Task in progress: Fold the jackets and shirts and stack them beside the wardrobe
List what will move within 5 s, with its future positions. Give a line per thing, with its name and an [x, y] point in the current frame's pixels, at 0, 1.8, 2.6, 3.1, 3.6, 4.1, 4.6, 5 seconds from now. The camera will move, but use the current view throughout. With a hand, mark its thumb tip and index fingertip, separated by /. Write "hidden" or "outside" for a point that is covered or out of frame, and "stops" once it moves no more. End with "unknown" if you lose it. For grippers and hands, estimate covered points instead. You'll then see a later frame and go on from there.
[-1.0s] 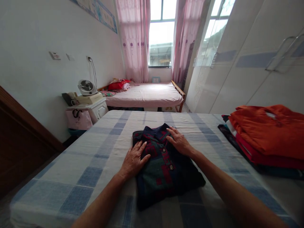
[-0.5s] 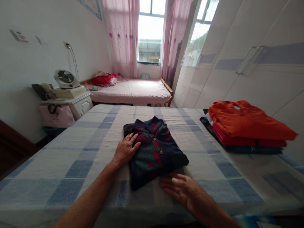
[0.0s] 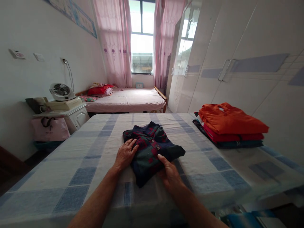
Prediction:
dark plaid buttoned shirt: [152, 149] [235, 117] [232, 118] stops
left hand: [138, 145]/[137, 140] [128, 144]/[133, 146] [133, 144]/[133, 144] [133, 146]/[133, 141] [133, 146]/[133, 141] [141, 146]/[141, 141] [163, 146]/[164, 141] [163, 147]/[164, 141]
right hand: [159, 154]/[160, 150] [251, 126]/[254, 126] [179, 137]/[178, 133] [179, 138]/[178, 134] [179, 137]/[178, 134] [179, 138]/[178, 134] [178, 138]/[178, 133] [174, 140]/[176, 131]

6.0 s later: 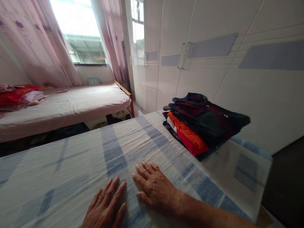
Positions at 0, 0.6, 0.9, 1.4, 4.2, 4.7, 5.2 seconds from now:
dark plaid buttoned shirt: [208, 118] [206, 114] [205, 113] [131, 166] hidden hidden hidden
orange collared jacket: [188, 133] [188, 133] [188, 133] [188, 133] [188, 133] [188, 133] [201, 126]
left hand: [122, 200]/[125, 181] [121, 197]/[126, 181] [122, 196]/[127, 181] [110, 194]/[105, 179] unknown
right hand: [137, 194]/[133, 173] [218, 114]/[222, 108] [214, 115]/[216, 112] [116, 200]/[114, 197] [173, 134]/[167, 130] [191, 116]/[192, 109] [176, 112]/[179, 115]

